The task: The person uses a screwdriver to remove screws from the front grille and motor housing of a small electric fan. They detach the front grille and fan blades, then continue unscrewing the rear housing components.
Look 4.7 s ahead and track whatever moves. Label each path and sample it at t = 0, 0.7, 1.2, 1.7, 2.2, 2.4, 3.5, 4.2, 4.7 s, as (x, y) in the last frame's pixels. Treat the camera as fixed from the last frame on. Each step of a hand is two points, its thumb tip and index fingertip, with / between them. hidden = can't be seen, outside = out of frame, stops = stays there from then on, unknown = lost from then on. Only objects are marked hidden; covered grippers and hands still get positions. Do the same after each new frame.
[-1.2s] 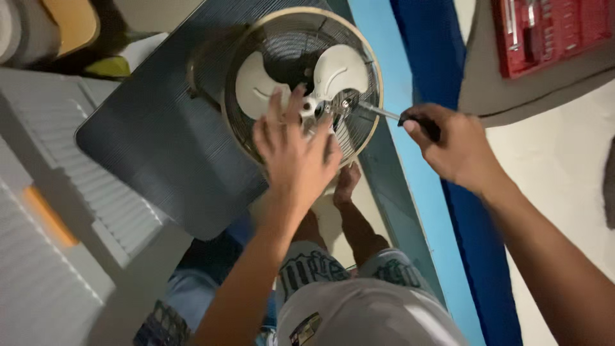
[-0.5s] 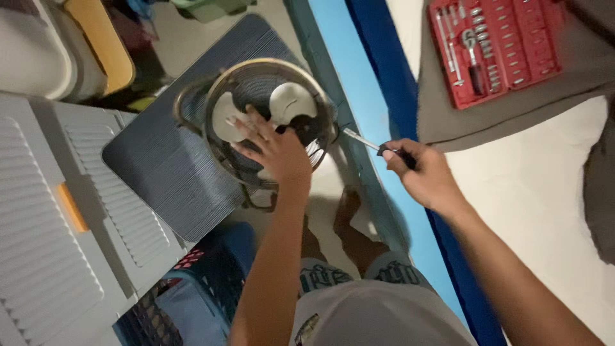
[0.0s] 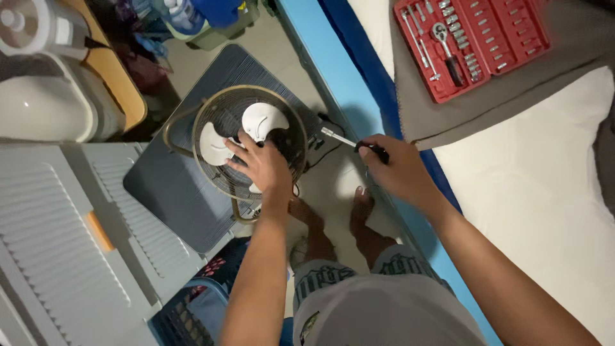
small metal fan with white blades: (250, 144) (252, 143) (262, 139) stops
black-handled socket screwdriver: (357, 146) (353, 152) (304, 125) (278, 117) (263, 116) (271, 113) (281, 113) (279, 107) (265, 115)
left hand: (268, 154)/(272, 154) (261, 154)/(251, 129) (268, 151)/(237, 126) (276, 156)/(246, 131) (280, 159)/(248, 131) (280, 159)/(250, 132) (279, 158)/(251, 132) (274, 153)/(247, 136) (203, 133)/(176, 132)
right hand: (362, 151)/(362, 146) (357, 157)/(358, 154) (307, 131)/(310, 120) (281, 124)/(285, 115) (274, 129)/(266, 117) (276, 125)/(281, 117) (285, 134)/(289, 127) (287, 123)/(291, 113) (274, 141)/(270, 115)

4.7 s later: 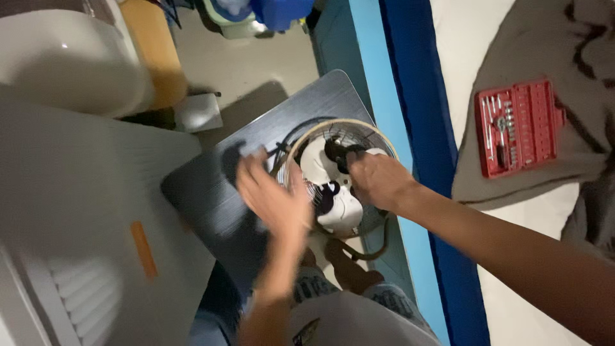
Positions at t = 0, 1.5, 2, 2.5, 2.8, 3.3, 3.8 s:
small metal fan with white blades: (338, 179) (330, 186) (332, 196) (337, 192) (328, 222) (339, 232) (338, 225)
black-handled socket screwdriver: (350, 157) (332, 158) (334, 171) (336, 162) (349, 177) (372, 212) (355, 218)
left hand: (296, 166)/(254, 154) (327, 135)/(308, 142) (327, 134)/(327, 147) (330, 136)/(310, 147) (339, 150)/(304, 164) (351, 205)/(308, 199) (343, 211)/(306, 197)
right hand: (356, 187)/(354, 158) (342, 182)/(330, 158) (346, 193)/(340, 176) (352, 190)/(353, 179) (362, 208)/(357, 181) (365, 254)/(366, 217) (343, 237)/(351, 222)

